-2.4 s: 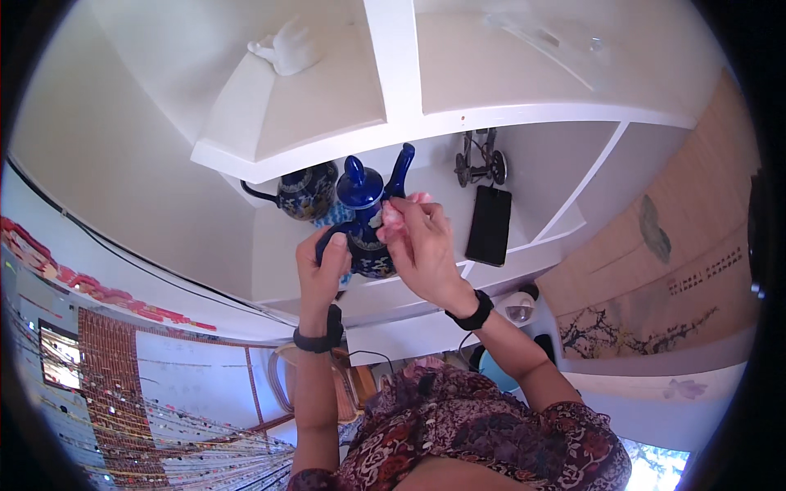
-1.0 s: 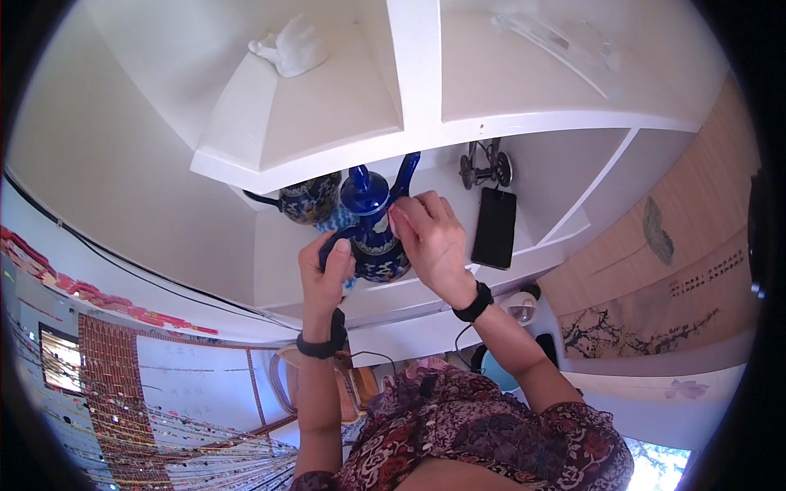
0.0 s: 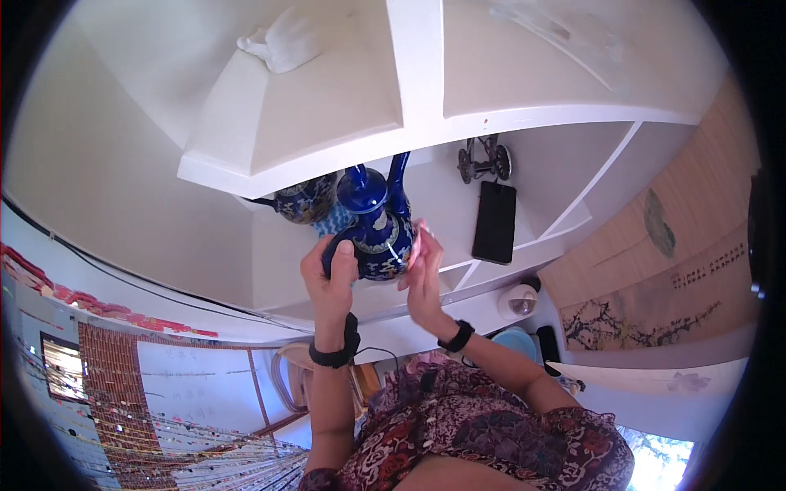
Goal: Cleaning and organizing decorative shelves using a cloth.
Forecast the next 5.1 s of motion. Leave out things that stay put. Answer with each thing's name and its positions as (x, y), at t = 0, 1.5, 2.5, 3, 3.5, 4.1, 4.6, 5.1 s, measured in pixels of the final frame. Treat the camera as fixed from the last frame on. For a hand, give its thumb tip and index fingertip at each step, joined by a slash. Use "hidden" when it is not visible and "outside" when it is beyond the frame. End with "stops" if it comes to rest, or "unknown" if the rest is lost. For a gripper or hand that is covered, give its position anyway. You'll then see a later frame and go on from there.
blue patterned ceramic teapot: (376, 231) (352, 245) (376, 304) (401, 309) (405, 324) (383, 311) (359, 295) (325, 310)
pink cloth: (416, 244) (428, 286) (427, 259) (416, 241) (431, 273) (444, 278) (422, 317) (413, 252)
left hand: (346, 238)/(347, 259) (269, 273)/(291, 300) (279, 308)/(295, 337) (339, 306)/(343, 327) (325, 314)/(334, 328) (292, 308)/(303, 344) (281, 315)/(301, 345) (243, 339)/(266, 366)
right hand: (419, 255)/(422, 231) (431, 287)/(427, 269) (422, 295)/(410, 223) (410, 262)/(424, 216) (426, 291)/(414, 248) (432, 287)/(429, 254) (405, 342)/(422, 311) (423, 255)/(418, 234)

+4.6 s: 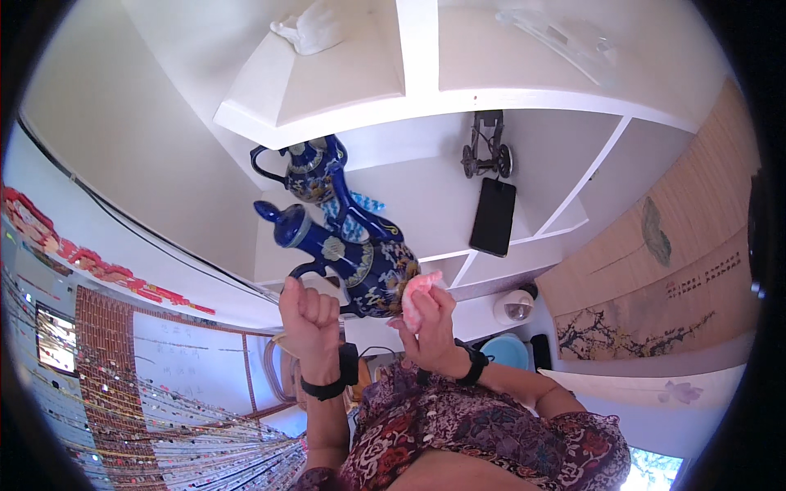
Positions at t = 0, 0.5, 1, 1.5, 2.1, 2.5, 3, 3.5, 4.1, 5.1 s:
blue patterned ceramic teapot: (360, 265) (325, 278) (321, 273) (325, 268) (321, 265) (322, 267) (316, 277) (316, 270) stops
pink cloth: (418, 296) (414, 237) (387, 229) (410, 208) (401, 200) (434, 172) (372, 201) (394, 225) (404, 213) hidden
left hand: (284, 277)/(299, 309) (243, 299)/(262, 329) (242, 296)/(260, 322) (255, 289)/(270, 323) (251, 287)/(264, 317) (253, 290)/(265, 316) (248, 301)/(262, 327) (243, 293)/(258, 324) (248, 286)/(262, 315) (248, 293)/(263, 324)
right hand: (400, 320)/(418, 288) (423, 240)/(420, 220) (388, 250)/(385, 226) (405, 228)/(406, 202) (385, 219)/(394, 196) (406, 177)/(424, 162) (372, 201)/(386, 207) (404, 234)/(399, 222) (402, 235)/(404, 218) (425, 107)/(439, 95)

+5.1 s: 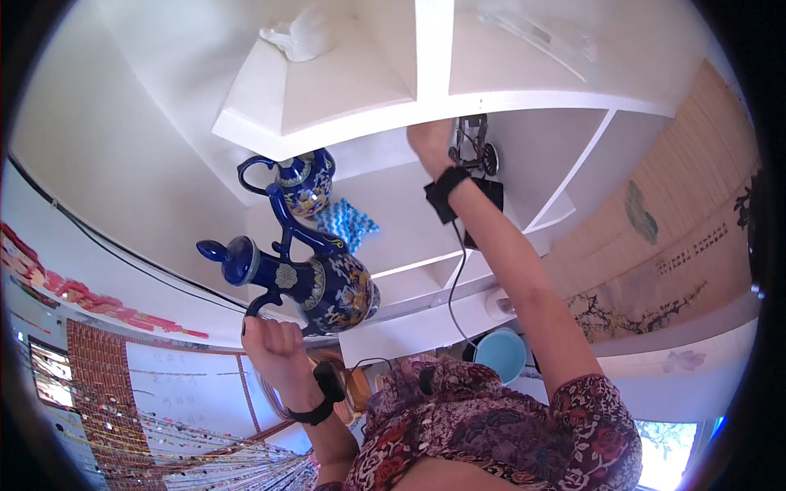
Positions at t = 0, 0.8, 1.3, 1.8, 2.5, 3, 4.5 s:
blue patterned ceramic teapot: (314, 285) (311, 291) (319, 286) (321, 287) (314, 293) (314, 290) (372, 203)
pink cloth: hidden hidden hidden (372, 151) (351, 166) (377, 149) (417, 298)
left hand: (242, 316)/(261, 346) (250, 327)/(269, 348) (253, 321)/(274, 350) (256, 321)/(277, 350) (255, 328)/(274, 350) (252, 325)/(273, 354) (338, 189)/(339, 215)
right hand: (405, 110)/(418, 97) (362, 100)/(364, 82) (390, 111)/(393, 98) (364, 156)/(391, 129) (341, 152)/(339, 149) (380, 125)/(370, 135) (423, 301)/(420, 282)

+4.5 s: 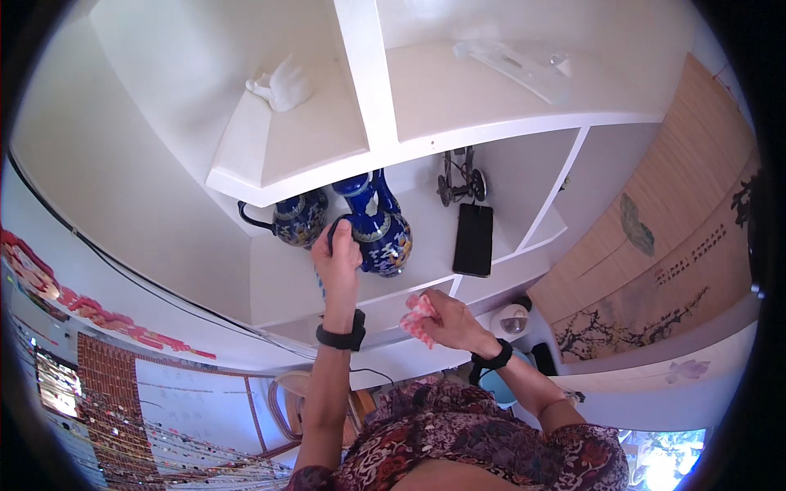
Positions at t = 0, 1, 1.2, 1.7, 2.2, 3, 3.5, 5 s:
blue patterned ceramic teapot: (375, 231) (382, 192) (388, 194) (387, 201) (389, 203) (403, 196) (394, 189) (398, 190)
pink cloth: (419, 318) (416, 313) (415, 302) (421, 241) (402, 251) (415, 250) (414, 231) (423, 276)
blue and white zigzag cloth: (321, 282) (321, 282) (321, 282) (321, 282) (321, 282) (321, 282) (321, 282) (283, 281)
left hand: (344, 219)/(345, 242) (357, 166)/(359, 181) (368, 171)/(373, 185) (396, 190)/(406, 199) (436, 184)/(433, 193) (381, 208)/(358, 204) (393, 207)/(367, 198) (287, 305)/(280, 296)
right hand: (425, 321)/(422, 303) (421, 317)/(419, 298) (421, 306)/(418, 285) (412, 250)/(422, 220) (402, 242)/(419, 225) (420, 216)/(412, 245) (421, 194)/(410, 223) (424, 293)/(420, 272)

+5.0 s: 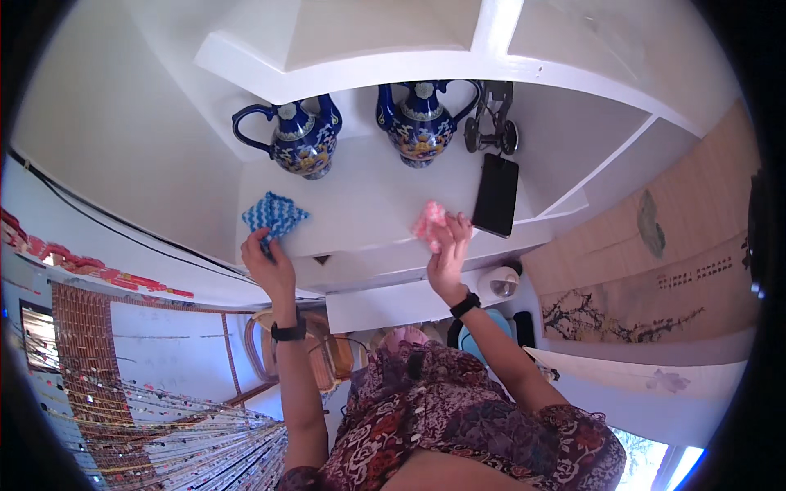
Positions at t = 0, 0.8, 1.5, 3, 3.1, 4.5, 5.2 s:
pink cloth: (431, 225) (465, 239) (463, 242) (515, 234) (510, 237) (431, 240) (410, 235)
blue and white zigzag cloth: (274, 217) (278, 215) (278, 215) (306, 211) (306, 210) (274, 235) (273, 242)
left hand: (274, 241)/(267, 231) (272, 241)/(267, 231) (272, 241)/(266, 229) (295, 238)/(290, 228) (294, 239)/(289, 228) (269, 265)/(261, 254) (270, 271)/(262, 260)
right hand: (429, 243)/(430, 219) (468, 253)/(473, 243) (467, 251)/(476, 239) (517, 236)/(527, 224) (511, 239)/(519, 226) (423, 258)/(421, 234) (399, 252)/(393, 231)

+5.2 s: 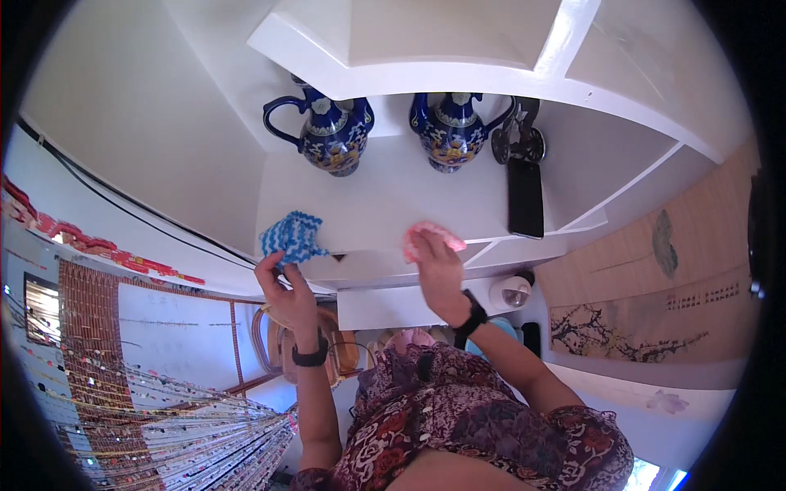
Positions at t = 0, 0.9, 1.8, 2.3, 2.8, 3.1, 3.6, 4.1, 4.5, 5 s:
blue patterned ceramic teapot: (333, 136) (333, 136) (333, 136) (333, 136) (333, 136) (333, 136) (333, 136) (334, 139) (327, 143) (298, 216)
pink cloth: (430, 239) (339, 227) (440, 212) (405, 232) (471, 249) (460, 244) (414, 217) stops
blue and white zigzag cloth: (293, 238) (282, 240) (330, 221) (334, 212) (416, 201) (440, 196) (456, 199) stops
left hand: (288, 267)/(280, 256) (278, 269)/(268, 258) (321, 249)/(315, 236) (330, 242)/(322, 228) (410, 222)/(410, 208) (429, 235)/(437, 215) (291, 138)/(253, 134) (277, 97)/(285, 113) (283, 105)/(288, 127) (221, 209)/(228, 238)
right hand: (418, 256)/(413, 235) (324, 255)/(313, 237) (428, 229)/(417, 206) (398, 258)/(381, 238) (481, 241)/(481, 223) (472, 238)/(474, 217) (422, 224)/(410, 200) (421, 227)/(412, 201) (419, 227)/(412, 201) (413, 228)/(411, 201)

